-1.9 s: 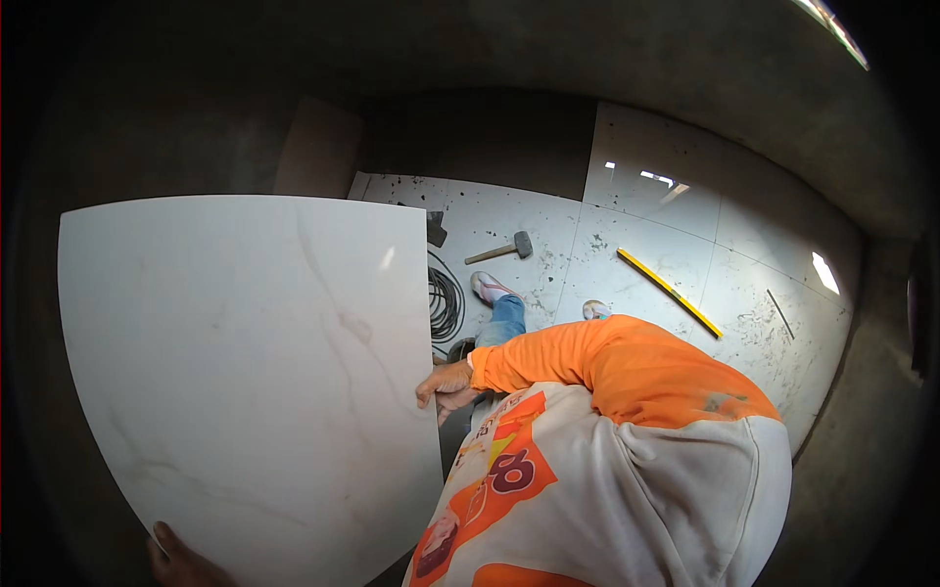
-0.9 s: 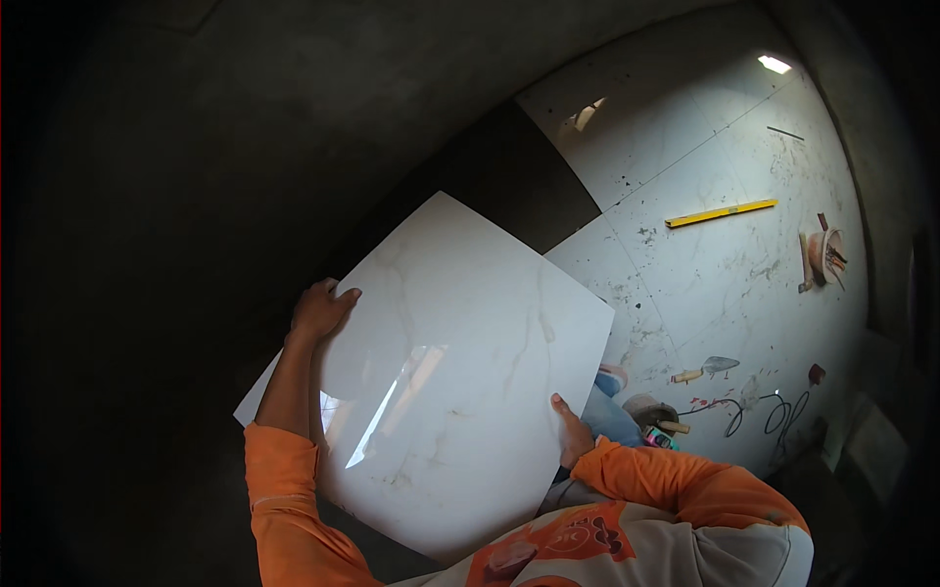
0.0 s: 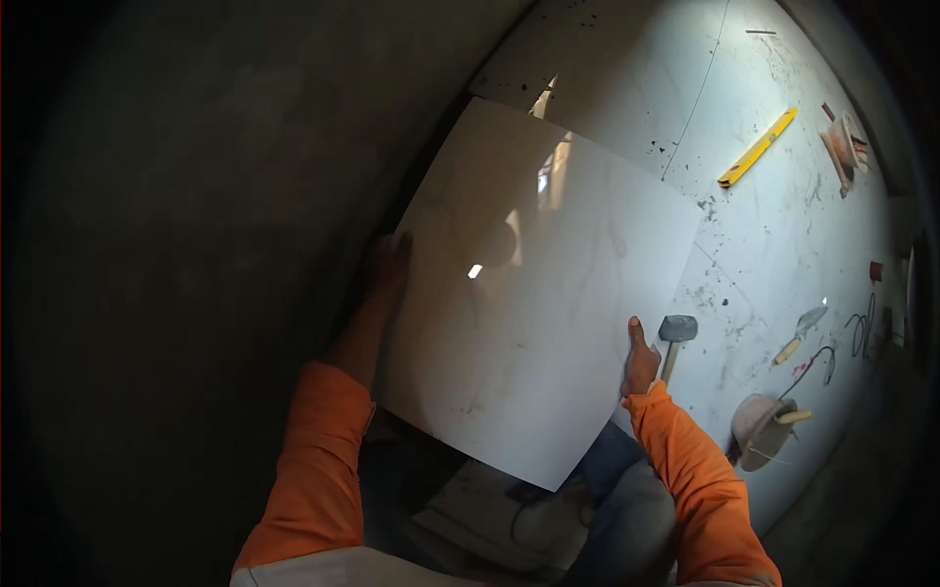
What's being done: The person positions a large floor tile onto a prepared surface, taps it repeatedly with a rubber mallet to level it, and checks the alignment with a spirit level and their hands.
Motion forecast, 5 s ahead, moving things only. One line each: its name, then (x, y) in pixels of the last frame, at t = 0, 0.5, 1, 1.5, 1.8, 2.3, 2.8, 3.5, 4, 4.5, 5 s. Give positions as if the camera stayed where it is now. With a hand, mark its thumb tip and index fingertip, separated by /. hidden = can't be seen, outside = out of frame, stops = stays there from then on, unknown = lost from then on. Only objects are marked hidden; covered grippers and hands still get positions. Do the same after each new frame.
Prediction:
large white marble-patterned tile: (521, 286) (505, 261) (499, 257) (489, 256) (493, 248) (488, 255) (459, 259) (488, 248) (460, 251) (504, 261) (499, 243)
left hand: (405, 239)/(384, 242) (400, 222)/(380, 225) (399, 220)/(376, 219) (391, 223)/(368, 218) (389, 246)/(371, 232) (361, 337)/(367, 333) (337, 341)/(338, 338) unknown
right hand: (631, 319)/(623, 336) (586, 296)/(588, 308) (577, 292)/(578, 304) (577, 285)/(578, 301) (582, 288)/(576, 307) (583, 293)/(570, 309) (568, 293)/(557, 319) (561, 324)/(569, 327) (587, 208)/(601, 190) (589, 198)/(607, 176) (546, 204)/(567, 170)

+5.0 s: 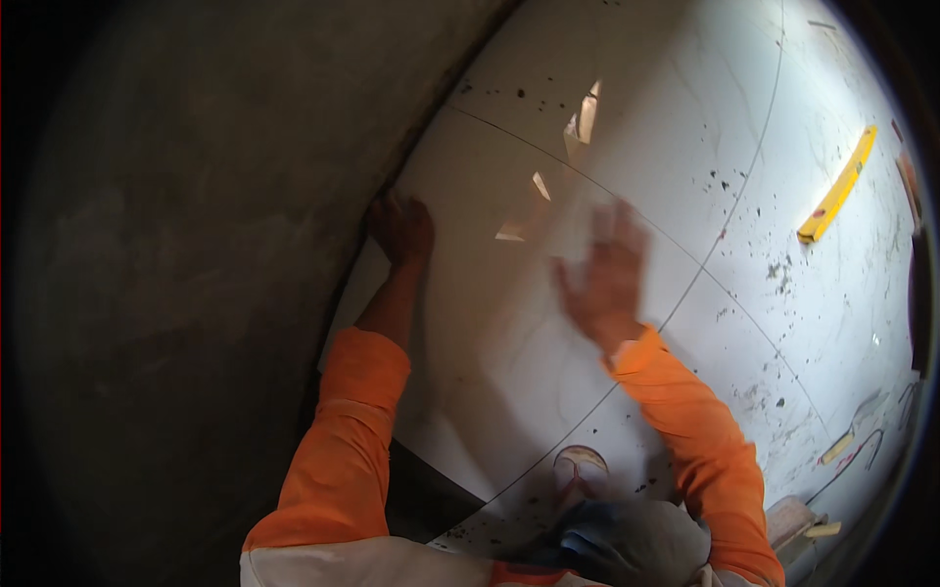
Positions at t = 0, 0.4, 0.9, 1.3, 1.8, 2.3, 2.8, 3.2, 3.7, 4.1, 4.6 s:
rubber mallet with wooden handle: (705, 454) (705, 454) (705, 454) (705, 454) (705, 454) (705, 454) (705, 454) (713, 447) (711, 444) (721, 465) (706, 531)
left hand: (411, 204)/(383, 191) (414, 204)/(390, 189) (463, 210)/(433, 184) (661, 267)/(656, 215) (565, 353)/(561, 314) (475, 297)/(442, 266) (509, 316)/(495, 269) (528, 437)/(546, 406) (485, 492)/(514, 488) (436, 403)/(448, 376) (393, 322)/(367, 298)
right hand: (553, 263)/(588, 211) (585, 258)/(627, 218) (616, 276)/(669, 244) (633, 358)/(675, 329) (546, 230)/(578, 171) (511, 248)/(546, 184) (605, 367)/(647, 336) (673, 488)/(702, 492) (671, 490)/(691, 491) (666, 529)/(662, 533) (622, 583)/(633, 583)

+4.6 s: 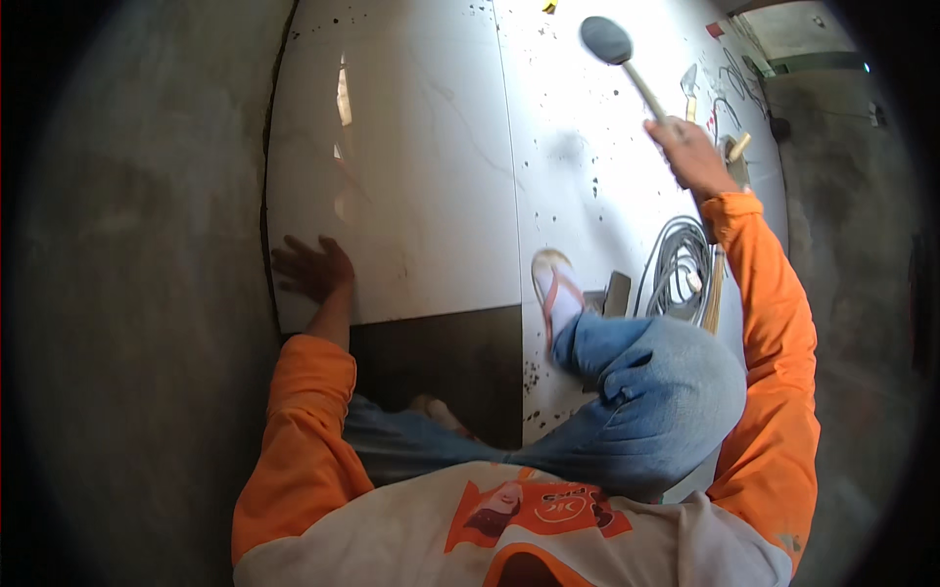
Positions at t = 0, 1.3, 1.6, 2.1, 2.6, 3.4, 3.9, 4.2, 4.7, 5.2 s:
rubber mallet with wooden handle: (629, 68) (393, 102) (398, 97) (411, 93) (465, 103) (469, 118) (583, 104) stops
left hand: (322, 238)/(286, 238) (325, 225)/(290, 229) (380, 130)/(350, 110) (385, 81)/(376, 49) (417, 74)/(416, 51) (443, 72)/(449, 50) (449, 69)/(459, 48) (507, 85)/(499, 56) (521, 87)/(503, 59) unknown
right hand: (644, 124)/(655, 145) (448, 112)/(457, 113) (454, 103)/(463, 104) (472, 100)/(485, 104) (504, 107)/(516, 112) (508, 120)/(520, 125) (588, 112)/(601, 113) (589, 111)/(599, 99) stops

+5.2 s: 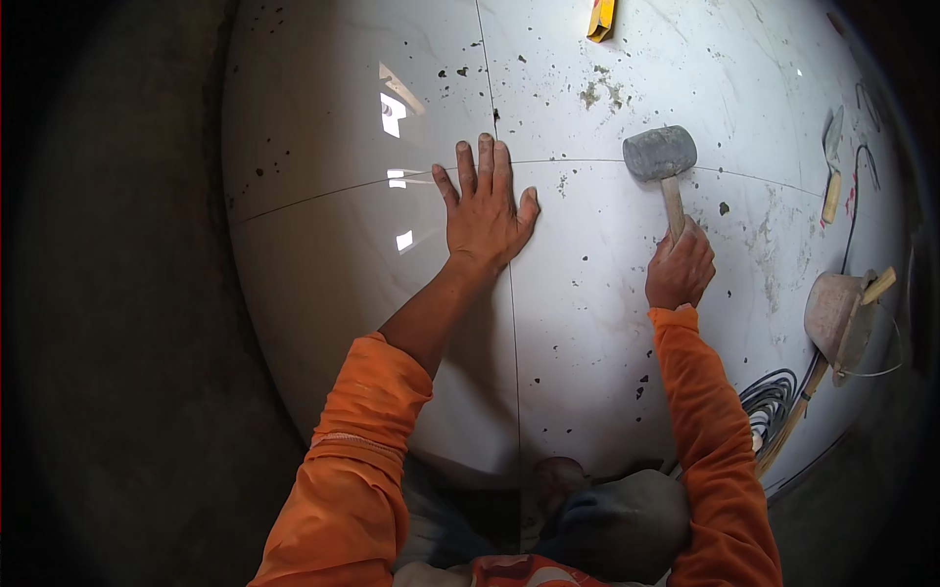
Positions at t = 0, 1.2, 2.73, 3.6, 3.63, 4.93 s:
rubber mallet with wooden handle: (668, 179) (661, 178) (661, 175) (677, 174) (679, 174) (374, 168)
right hand: (669, 237)/(688, 216) (665, 236)/(685, 216) (662, 235)/(684, 214) (678, 233)/(694, 218) (682, 234)/(697, 219) (403, 231)/(423, 220)

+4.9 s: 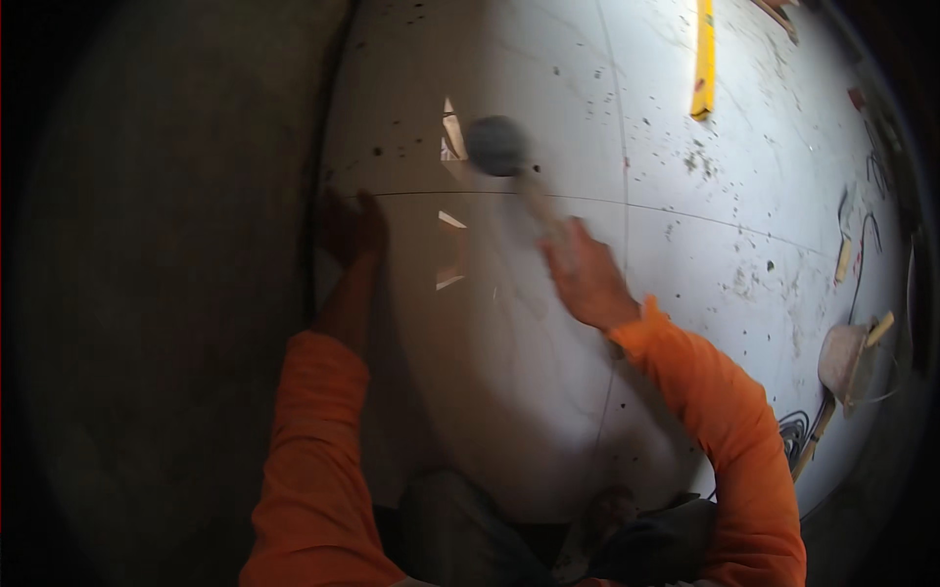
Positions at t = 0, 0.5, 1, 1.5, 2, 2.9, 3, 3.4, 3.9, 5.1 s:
rubber mallet with wooden handle: (523, 178) (340, 165) (326, 166) (330, 162) (333, 163) (600, 222) (689, 269) (737, 284) (741, 270) hidden
left hand: (362, 191)/(324, 189) (372, 198)/(335, 187) (362, 206)/(328, 194) (361, 206)/(331, 194) (360, 204)/(332, 193) (363, 198)/(338, 190) (366, 198)/(338, 184) (471, 210)/(423, 180) (528, 173)/(490, 134) outside
right hand: (544, 242)/(555, 238) (345, 201)/(366, 205) (340, 214)/(345, 165) (331, 209)/(336, 181) (341, 215)/(341, 166) (612, 274)/(635, 261) (681, 309)/(698, 313) (702, 319)/(711, 330) (716, 309)/(736, 307) (613, 97)/(627, 73)

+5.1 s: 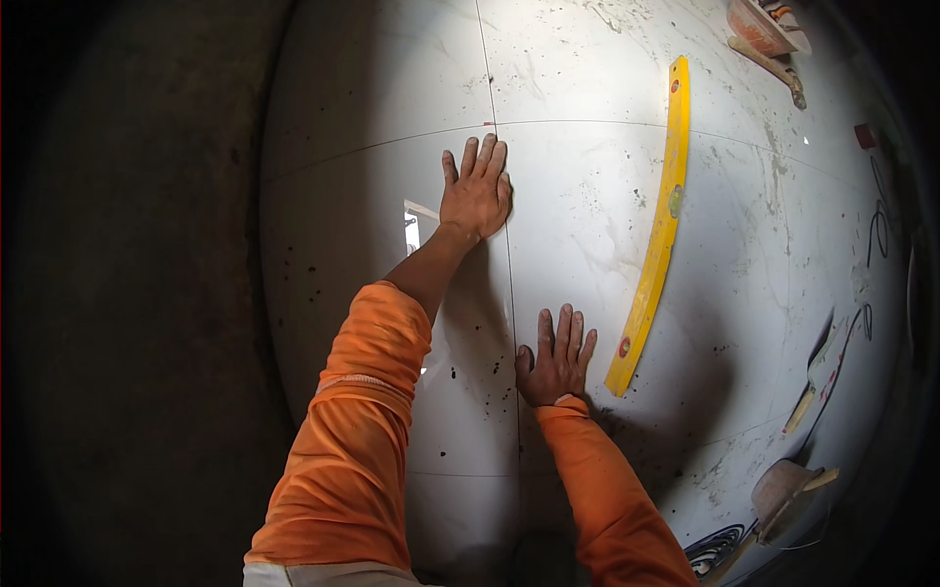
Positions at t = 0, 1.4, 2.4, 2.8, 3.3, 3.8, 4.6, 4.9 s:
rubber mallet with wooden handle: hidden hidden (571, 505) (600, 504) (620, 503) (420, 323) (355, 288) (360, 260)
left hand: (505, 178)/(498, 143) (494, 157)/(467, 126) (316, 183)/(291, 167) (452, 249)/(427, 209) (400, 256)/(366, 234) (394, 330)/(353, 306) unknown
right hand: (526, 352)/(546, 314) (527, 352)/(547, 312) (541, 350)/(558, 311) (544, 364)/(570, 322) (614, 517)/(627, 505) (454, 383)/(476, 381) (398, 327)/(426, 325) (410, 307)/(439, 306)

